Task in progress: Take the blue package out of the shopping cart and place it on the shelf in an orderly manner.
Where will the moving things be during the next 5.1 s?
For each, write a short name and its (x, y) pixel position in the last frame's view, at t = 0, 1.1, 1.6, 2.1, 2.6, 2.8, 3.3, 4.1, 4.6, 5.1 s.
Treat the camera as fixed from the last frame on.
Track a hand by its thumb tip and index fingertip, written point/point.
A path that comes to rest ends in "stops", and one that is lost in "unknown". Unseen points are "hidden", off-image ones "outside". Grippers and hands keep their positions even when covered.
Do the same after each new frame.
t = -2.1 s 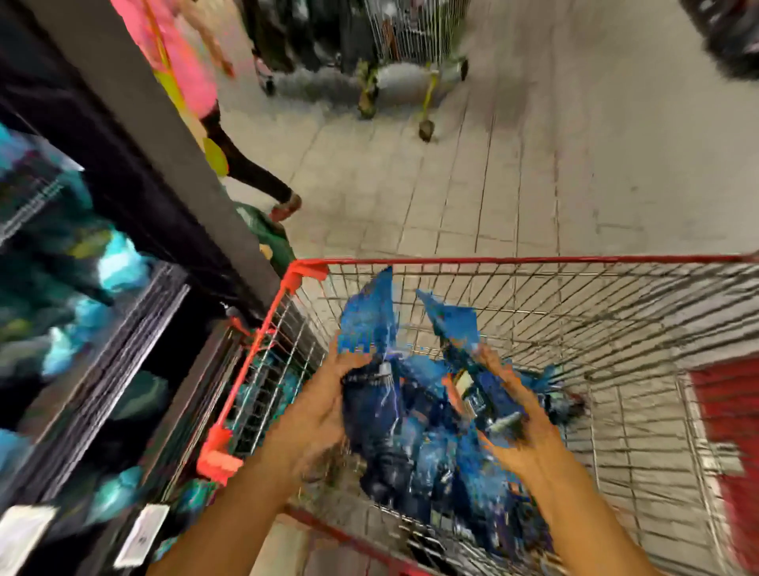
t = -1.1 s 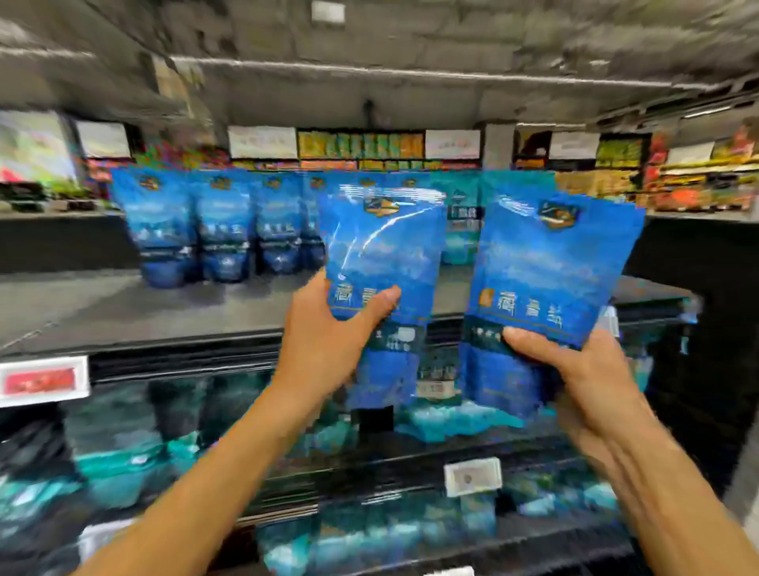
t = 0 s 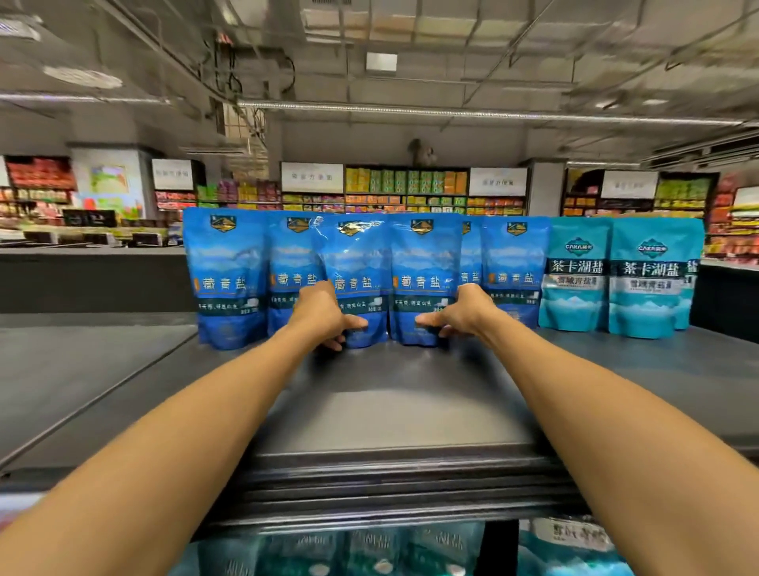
blue salt pouch: hidden hidden hidden outside outside outside hidden hidden outside (725, 460)
left hand: (367, 325)/(337, 315) outside unknown
right hand: (411, 319)/(445, 310) outside unknown

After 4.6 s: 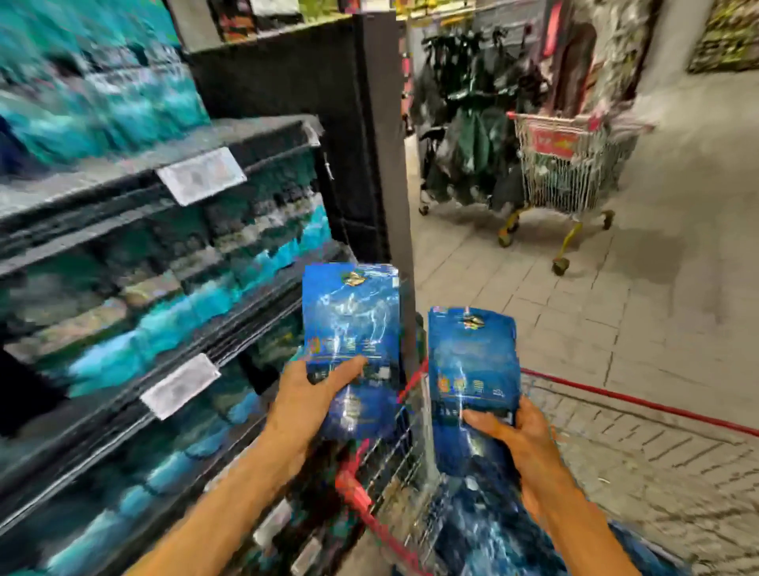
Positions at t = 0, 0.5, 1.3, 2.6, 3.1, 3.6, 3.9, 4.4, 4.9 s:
blue salt pouch: (352, 350) outside outside outside stops
blue salt pouch: (474, 390) (37, 159) outside outside stops
blue salt pouch: hidden hidden hidden hidden hidden (477, 552) (477, 552) (474, 560) (493, 471)
blue salt pouch: (579, 535) (579, 535) (579, 535) (579, 535) (579, 535) (579, 535) (579, 535) (570, 541) (590, 511)
left hand: (364, 364)/(355, 351) outside outside outside (481, 447)/(475, 452) (479, 556)/(461, 547) outside/(449, 568) outside/(463, 573) (495, 495)/(486, 487)
right hand: (465, 429)/(469, 394) (23, 238)/(41, 185) outside (177, 191)/(202, 209) (579, 460)/(578, 471) outside outside outside outside

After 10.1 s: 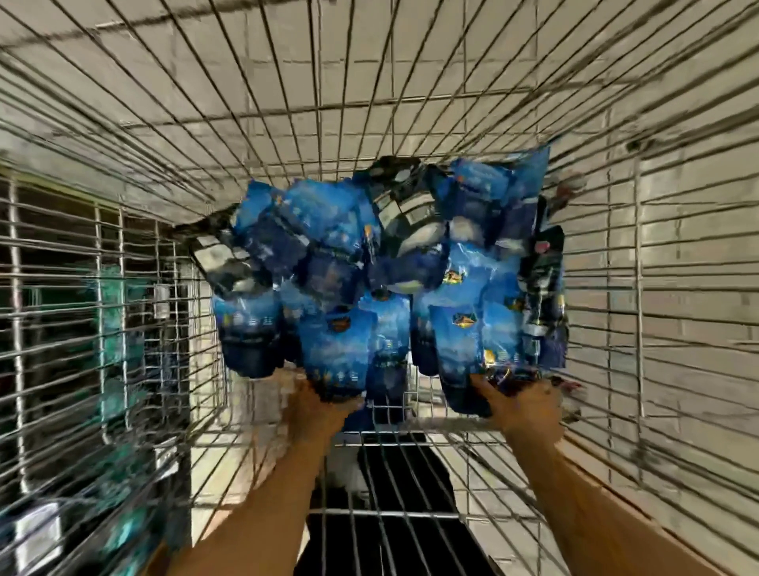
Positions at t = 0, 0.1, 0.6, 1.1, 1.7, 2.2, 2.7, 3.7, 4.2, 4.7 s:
blue salt pouch: (338, 359) (339, 362) (349, 357) (104, 353) hidden hidden hidden hidden hidden hidden
blue salt pouch: (503, 341) (503, 341) (492, 360) (498, 441) hidden hidden hidden hidden hidden hidden
left hand: (359, 399)/(334, 374) (369, 401)/(333, 380) (359, 402)/(344, 384) (174, 384)/(152, 350) unknown
right hand: (479, 375)/(534, 387) (474, 376)/(546, 381) (460, 377)/(481, 372) (473, 472)/(473, 421) unknown

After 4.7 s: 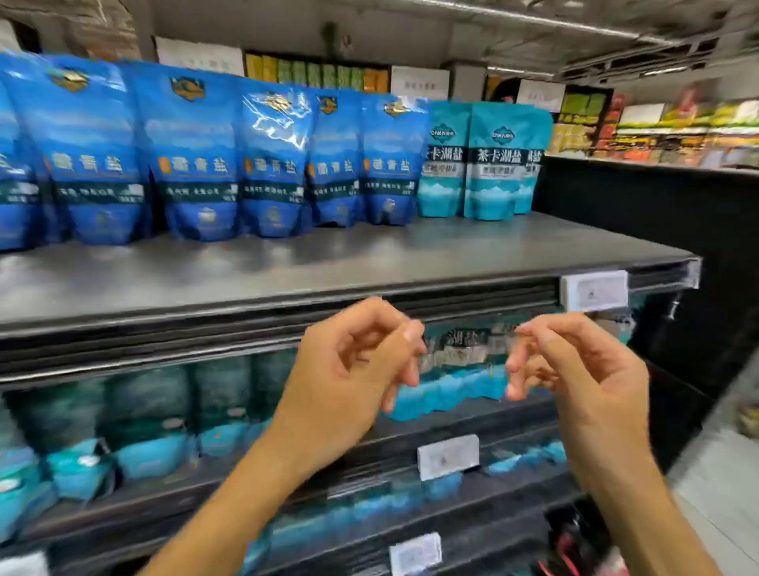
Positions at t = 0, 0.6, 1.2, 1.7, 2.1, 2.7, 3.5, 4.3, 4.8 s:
blue salt pouch: outside outside outside outside outside outside outside (456, 331) (323, 143)
blue salt pouch: hidden hidden outside outside outside outside outside (681, 375) (456, 136)
left hand: (415, 327)/(417, 358) outside outside outside outside outside outside (477, 380)/(450, 344) (359, 180)/(345, 168)
right hand: (538, 323)/(517, 337) outside outside outside outside outside outside (646, 419)/(605, 368) (432, 186)/(437, 163)

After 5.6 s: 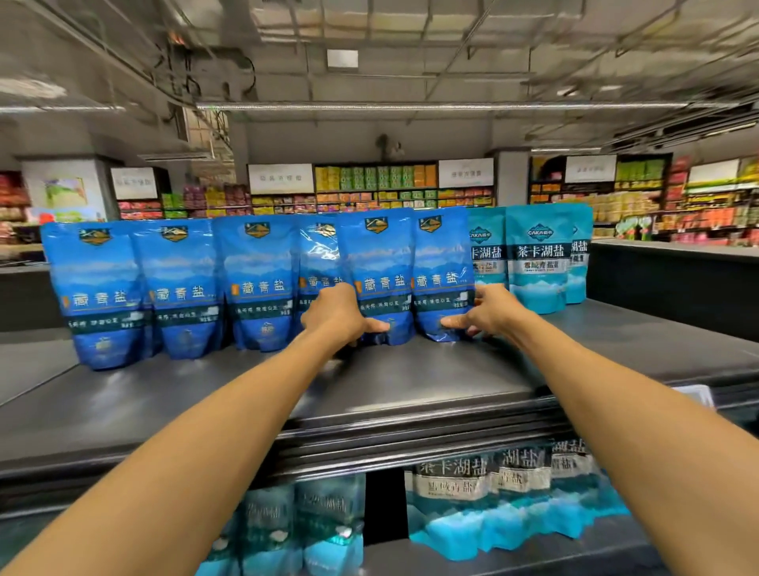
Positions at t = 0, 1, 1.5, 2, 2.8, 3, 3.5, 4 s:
blue salt pouch: (378, 276) (416, 298) hidden hidden hidden hidden hidden hidden
blue salt pouch: (442, 273) (483, 294) hidden hidden hidden hidden hidden hidden
left hand: (392, 325)/(349, 318) (653, 492)/(648, 513) unknown
right hand: (440, 325)/(447, 310) outside unknown

